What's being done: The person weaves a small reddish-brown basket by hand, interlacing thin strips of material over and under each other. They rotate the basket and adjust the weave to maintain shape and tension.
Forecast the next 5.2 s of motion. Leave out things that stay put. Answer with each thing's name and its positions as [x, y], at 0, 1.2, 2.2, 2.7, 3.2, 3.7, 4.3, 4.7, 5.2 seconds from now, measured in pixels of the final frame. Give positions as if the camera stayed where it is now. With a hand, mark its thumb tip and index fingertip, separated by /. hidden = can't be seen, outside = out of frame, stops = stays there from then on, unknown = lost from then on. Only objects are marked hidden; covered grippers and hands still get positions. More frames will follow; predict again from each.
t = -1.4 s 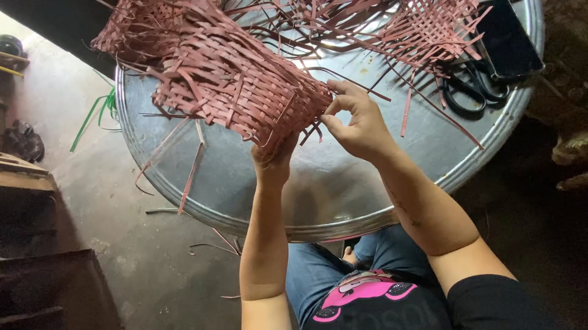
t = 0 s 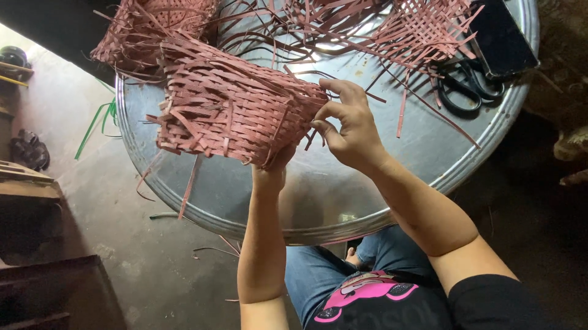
small reddish-brown woven basket: [239, 103] [248, 101] [241, 100] [239, 99] [239, 101] [241, 102] [243, 102] [249, 114] [269, 92]
left hand: [300, 138]/[296, 127] [256, 137]/[249, 119] [283, 139]/[267, 132] [286, 140]/[273, 133] [288, 138]/[274, 128] [286, 144]/[271, 131] [292, 139]/[284, 136] [302, 143]/[295, 138] [301, 157]/[309, 157]
right hand: [313, 121]/[316, 125] [332, 110]/[340, 114] [294, 131]/[300, 132] [296, 130]/[303, 132] [295, 130]/[302, 132] [293, 129]/[300, 128] [295, 127]/[316, 121] [285, 154]/[287, 150] [336, 122]/[361, 78]

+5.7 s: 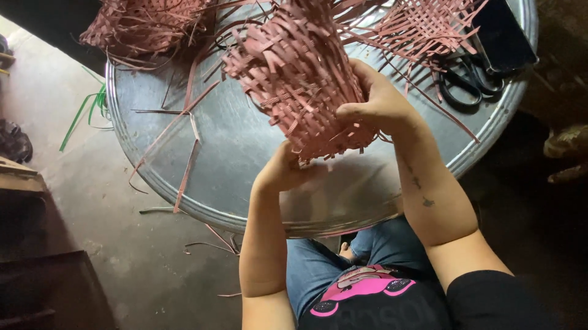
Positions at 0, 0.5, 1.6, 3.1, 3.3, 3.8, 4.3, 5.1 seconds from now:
small reddish-brown woven basket: [299, 81] [298, 65] [240, 91] [261, 117] [265, 123] [264, 113] [256, 110] [265, 112]
left hand: [329, 168]/[329, 144] [283, 151]/[266, 110] [205, 123]/[207, 108] [209, 168]/[210, 152] [210, 169]/[211, 154] [213, 173]/[213, 157] [219, 175]/[218, 156] [230, 181]/[230, 160]
right hand: [337, 112]/[329, 65] [327, 105]/[348, 43] [344, 102]/[346, 84] [326, 138]/[326, 127] [328, 127]/[327, 119] [331, 112]/[331, 113] [335, 118]/[336, 120] [334, 130]/[331, 124]

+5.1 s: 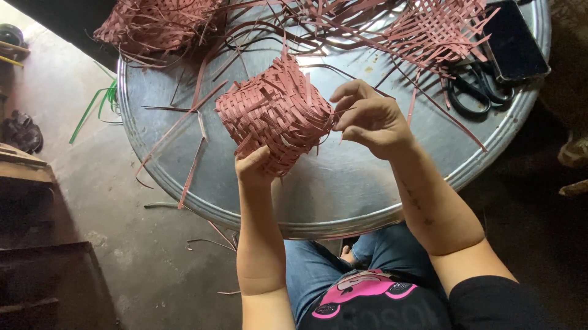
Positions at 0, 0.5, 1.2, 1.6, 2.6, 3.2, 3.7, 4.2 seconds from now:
small reddish-brown woven basket: [274, 114] [271, 112] [270, 111] [269, 109] [275, 105] [274, 95] [266, 98] [284, 118]
left hand: [236, 181]/[237, 160] [257, 155]/[257, 127] [270, 151]/[273, 120] [276, 152]/[279, 125] [285, 159]/[288, 142] [304, 158]/[310, 147] [299, 150]/[307, 143] [297, 143]/[285, 126]
right hand: [344, 135]/[340, 129] [339, 129]/[342, 131] [338, 128]/[344, 129] [334, 126]/[337, 127] [347, 147]/[344, 125] [357, 101]/[349, 95] [360, 118]/[349, 110] [342, 130]/[351, 131]

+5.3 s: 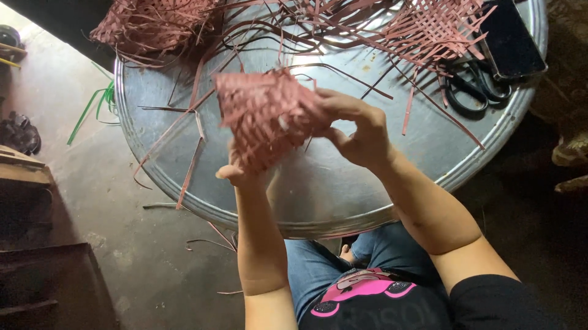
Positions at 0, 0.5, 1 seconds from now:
small reddish-brown woven basket: [266, 116] [309, 50] [247, 100]
left hand: [220, 155]/[241, 105] [263, 119]/[270, 126] [301, 138]/[308, 119]
right hand: [313, 127]/[320, 99] [399, 57]/[397, 52] [329, 94]/[330, 97]

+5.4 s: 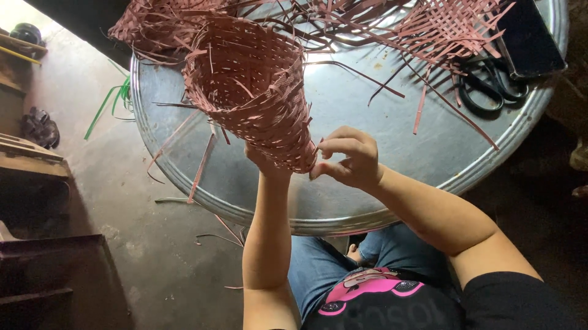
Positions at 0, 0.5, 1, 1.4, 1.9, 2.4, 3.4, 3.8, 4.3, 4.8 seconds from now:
small reddish-brown woven basket: [252, 92] [247, 91] [256, 92] [249, 91] [252, 92] [254, 90] [295, 76] [297, 73] [303, 71] [303, 70]
left hand: [246, 125]/[268, 100] [245, 125]/[266, 99] [250, 123]/[268, 97] [264, 118]/[269, 98] [267, 116]/[261, 100] [279, 118]/[265, 103] [326, 129]/[293, 108] [326, 127]/[288, 106] [329, 130]/[295, 113] [319, 131]/[288, 102]
right hand: [312, 168]/[317, 150] [306, 162]/[305, 139] [311, 159]/[315, 137] [327, 126]/[323, 116] [325, 122]/[321, 121] [323, 123]/[323, 128] [331, 112]/[338, 94] [330, 118]/[332, 104] [316, 129]/[317, 120] [322, 122]/[320, 127]

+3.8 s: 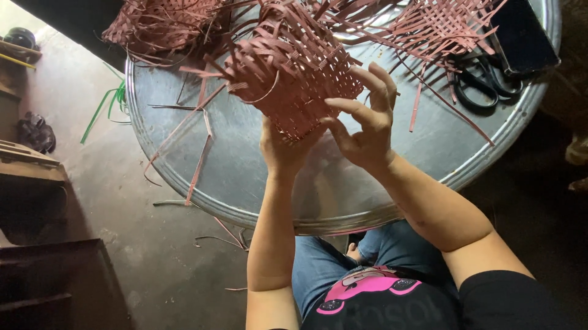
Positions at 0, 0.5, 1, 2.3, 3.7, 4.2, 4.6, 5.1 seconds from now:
small reddish-brown woven basket: [292, 73] [299, 71] [299, 70] [287, 92] [299, 99] stops
left hand: [323, 126]/[284, 106] [326, 129]/[292, 113] [316, 131]/[284, 102] [279, 116]/[276, 106] [280, 118]/[268, 107] [287, 121]/[272, 109] [290, 124]/[277, 111] [288, 125]/[279, 114]
right hand: [326, 117]/[328, 103] [312, 129]/[313, 120] [319, 122]/[316, 126] [305, 135]/[304, 133] [319, 140]/[321, 141] [323, 138]/[324, 139] [324, 139]/[323, 140] [316, 136]/[315, 137]

